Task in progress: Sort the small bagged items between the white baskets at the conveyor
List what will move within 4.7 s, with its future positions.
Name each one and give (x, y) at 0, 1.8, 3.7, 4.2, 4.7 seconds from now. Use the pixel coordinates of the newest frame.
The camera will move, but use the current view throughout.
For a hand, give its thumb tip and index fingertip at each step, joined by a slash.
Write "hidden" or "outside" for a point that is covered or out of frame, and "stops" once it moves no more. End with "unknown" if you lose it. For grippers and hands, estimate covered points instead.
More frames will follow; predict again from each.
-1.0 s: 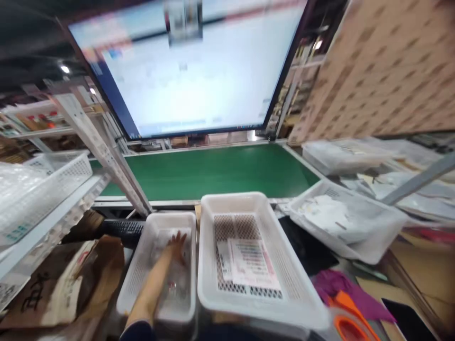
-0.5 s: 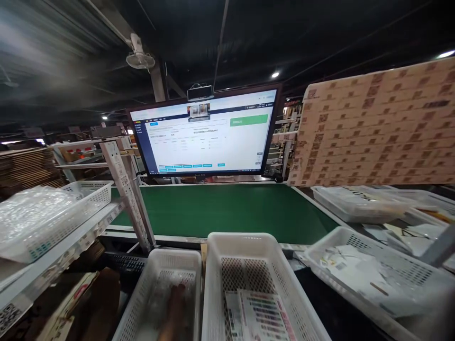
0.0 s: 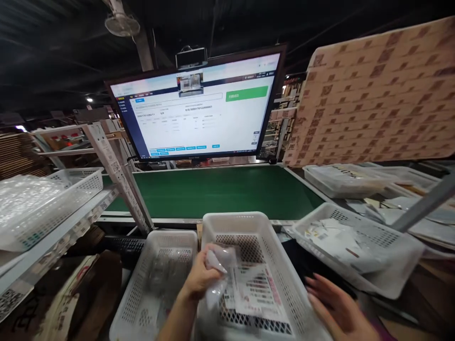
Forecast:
clear plastic bag with small item: (220, 271) (292, 288) (251, 281) stops
clear plastic bag with small item: hidden (177, 276) (238, 248) stops
clear plastic bag with red label: hidden hidden hidden (180, 269) (171, 272)
left hand: (225, 275)/(221, 257) (170, 275)/(166, 267) (173, 261)/(167, 268) (179, 243)/(178, 234) (177, 280)/(169, 276)

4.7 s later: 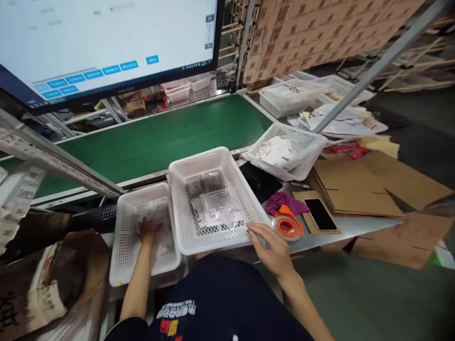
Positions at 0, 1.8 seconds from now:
clear plastic bag with red label: (154, 220) (195, 207)
left hand: (161, 222)/(154, 222) (167, 211)/(175, 195)
right hand: (252, 230)/(245, 225) (200, 196)/(194, 191)

